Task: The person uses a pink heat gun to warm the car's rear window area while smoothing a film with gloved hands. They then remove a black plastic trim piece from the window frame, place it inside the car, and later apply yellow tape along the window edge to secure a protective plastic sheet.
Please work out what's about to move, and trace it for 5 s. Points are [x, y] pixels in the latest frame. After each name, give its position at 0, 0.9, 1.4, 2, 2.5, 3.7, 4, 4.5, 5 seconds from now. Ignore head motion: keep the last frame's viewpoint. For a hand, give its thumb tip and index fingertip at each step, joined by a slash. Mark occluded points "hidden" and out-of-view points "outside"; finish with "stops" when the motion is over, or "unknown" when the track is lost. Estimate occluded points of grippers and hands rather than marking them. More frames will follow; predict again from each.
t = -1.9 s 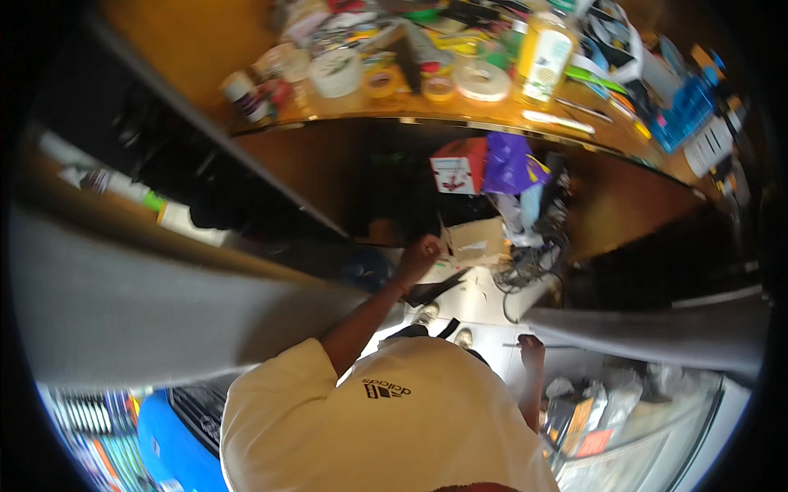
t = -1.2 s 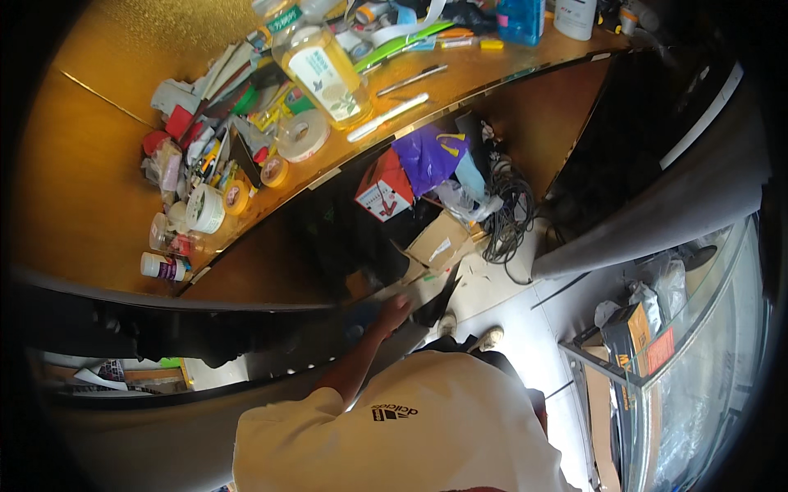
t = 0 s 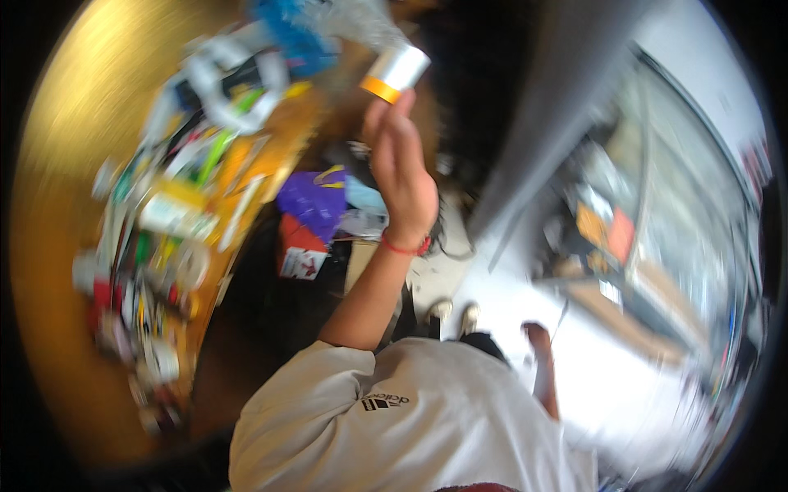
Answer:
roll of masking film with yellow tape: [395, 71] [625, 396] [636, 426] [658, 447] [687, 435] hidden hidden hidden hidden
left hand: [391, 124]/[400, 93] [648, 449]/[664, 436] [659, 455]/[666, 453] [684, 455]/[684, 458] unknown
right hand: [537, 315]/[537, 310] [648, 443]/[652, 428] [658, 459]/[660, 457] [678, 452]/[679, 452] unknown

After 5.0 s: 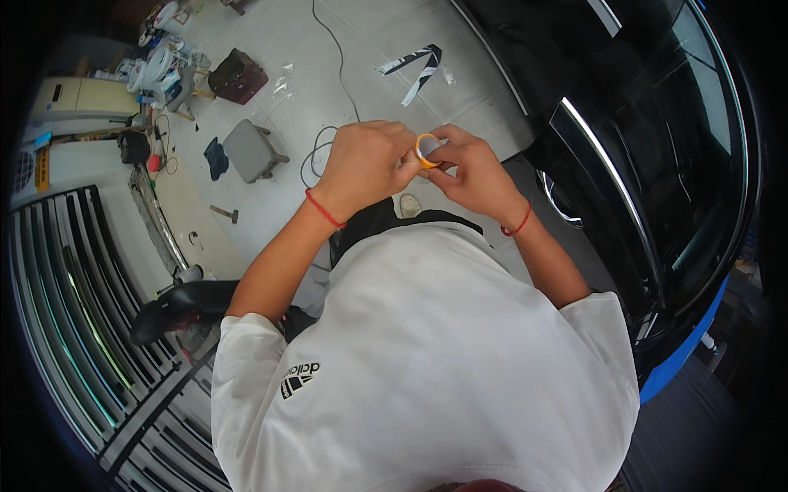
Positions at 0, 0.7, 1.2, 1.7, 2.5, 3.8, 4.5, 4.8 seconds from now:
roll of masking film with yellow tape: [430, 150] [441, 20] [480, 69] [501, 120] [599, 280] [599, 336] [592, 338] [579, 337]
clear plastic sheet with yellow tape edge: hidden hidden hidden hidden hidden [625, 318] [616, 322] [604, 320]
black front passenger car door: [622, 228] [622, 228] [674, 115] [533, 313] stops
left hand: [409, 152]/[402, 152] [432, 10]/[435, 12] [485, 56]/[487, 53] [518, 115]/[518, 115] [625, 254]/[623, 252] [640, 310]/[645, 316] [614, 319]/[621, 330] [612, 319]/[616, 326]
right hand: [427, 172]/[426, 161] [423, 32]/[439, 31] unknown

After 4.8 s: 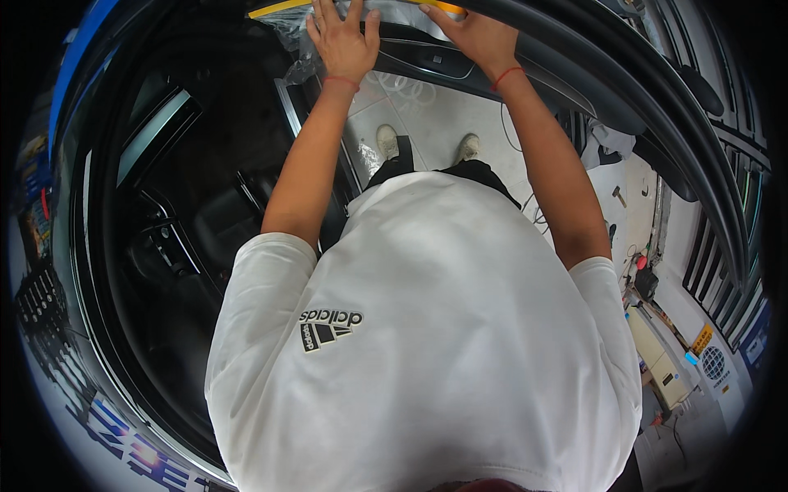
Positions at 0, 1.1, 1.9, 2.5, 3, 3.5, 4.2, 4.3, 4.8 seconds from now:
roll of masking film with yellow tape: [451, 9] [642, 144] [633, 123] [587, 147] [509, 265] [525, 235] [553, 173] [548, 174] [575, 196]
clear plastic sheet with yellow tape edge: [388, 15] [502, 46] [511, 36] [562, 92] [526, 113] [505, 104] [478, 57] [472, 54] [449, 76]
left hand: [374, 14]/outside [599, 122]/[595, 82] [609, 131]/[626, 105] [588, 108]/[615, 86] [595, 94]/[606, 74] [567, 81]/[577, 46] [346, 55]/[347, 69] [369, 62]/[385, 72] [327, 119]/[326, 118]
right hand: [431, 20]/[432, 2] [633, 144]/[639, 145] [638, 122]/[636, 118] [590, 139]/[588, 142] [517, 259]/[512, 263] [515, 282]/[515, 282] [552, 151]/[545, 150] [545, 155]/[540, 157] [567, 177]/[564, 180]

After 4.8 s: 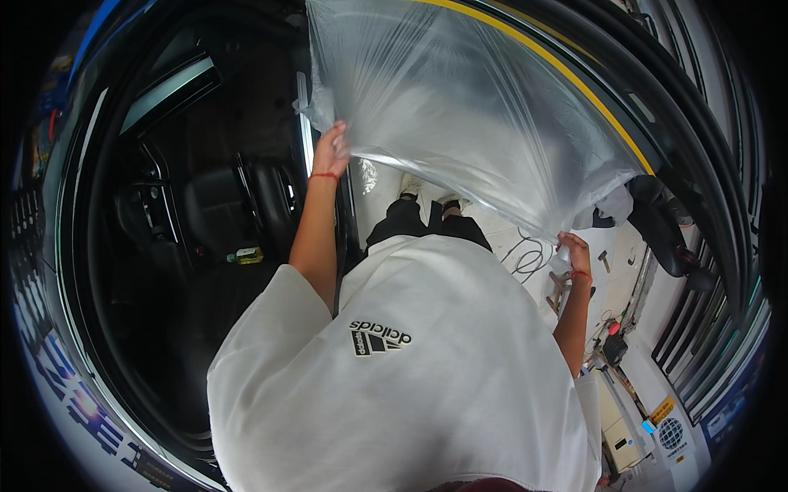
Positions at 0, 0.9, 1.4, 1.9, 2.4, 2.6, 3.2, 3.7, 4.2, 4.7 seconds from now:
roll of masking film with yellow tape: [564, 253] [493, 197] [562, 192] [629, 189] [654, 187] [664, 186] [657, 238] [621, 300] [575, 349] [476, 382]
clear plastic sheet with yellow tape edge: [468, 111] [447, 95] [495, 96] stops
black front passenger car door: [523, 55] [523, 55] [523, 55] [523, 55] [523, 55] [523, 55] [536, 89] [518, 174] [442, 218] [383, 264]
left hand: [339, 124]/[338, 123] [348, 146]/[337, 127] outside [595, 111]/[564, 67] [631, 147]/[619, 111] [634, 143]/[620, 107] [624, 168]/[618, 145] [595, 238]/[590, 227] [532, 261]/[503, 251] [483, 349]/[476, 347]
right hand: [560, 233]/[557, 236] [490, 203]/[491, 201] [572, 133]/[571, 139] [625, 181]/[622, 176] [638, 169]/[637, 168] [660, 190]/[660, 181] [651, 243]/[652, 236] [615, 304]/[616, 300] [567, 353]/[569, 350] [471, 386]/[468, 382]

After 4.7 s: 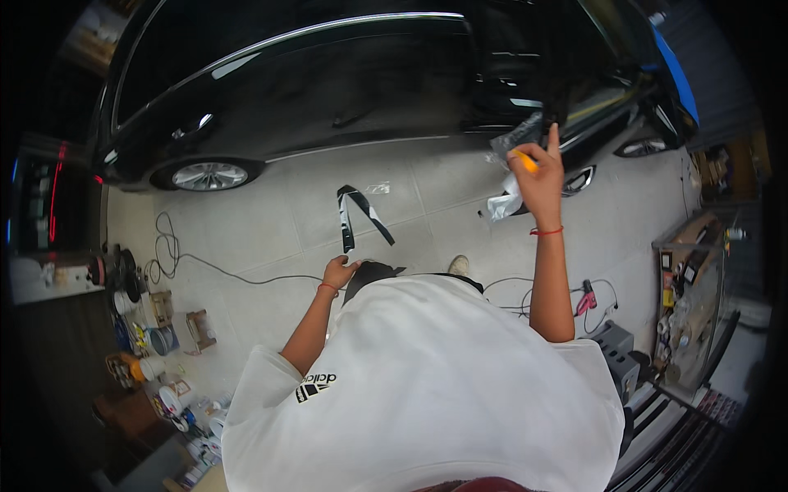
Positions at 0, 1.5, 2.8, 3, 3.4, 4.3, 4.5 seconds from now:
roll of masking film with yellow tape: [524, 161] [101, 238] [77, 152] [80, 140] [88, 101] [134, 24] [147, 5]
left hand: [362, 260]/[349, 256] [107, 240]/[110, 238] [78, 153]/[79, 152] [81, 141]/[82, 140] [88, 103]/[88, 102] [136, 21]/[137, 21] [150, 3]/[150, 3]
right hand: [514, 158]/[518, 155] [98, 237]/[97, 236] [74, 156]/[76, 154] [77, 144]/[79, 141] [85, 105]/[87, 103] [132, 24]/[132, 25] [146, 4]/[147, 4]

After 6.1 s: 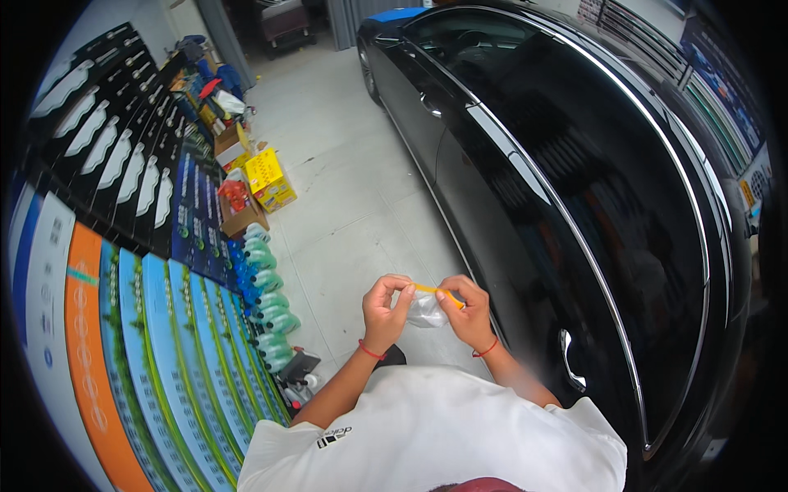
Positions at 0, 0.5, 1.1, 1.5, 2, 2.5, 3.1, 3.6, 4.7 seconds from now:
roll of masking film with yellow tape: [454, 299] [469, 182] [430, 156] [448, 111] [409, 75] [344, 81] [316, 85] [313, 88] [255, 129]
black driver's car door: [419, 86] [419, 86] [448, 107] [424, 111] [332, 113] [311, 93] stops
left hand: [410, 288]/[407, 288] [428, 150]/[421, 132] [432, 141]/[438, 131] [385, 144]/[395, 136] [279, 174]/[277, 169] [332, 87]/[335, 82] [307, 95]/[307, 94] [306, 99]/[306, 99] [253, 140]/[253, 140]
right hand: [443, 293]/[445, 292] [470, 178]/[472, 175] [427, 157]/[438, 153] [441, 113]/[459, 105] [404, 78]/[411, 77] [336, 80]/[345, 82] [309, 83]/[316, 84] [309, 87]/[315, 88] [248, 129]/[255, 128]

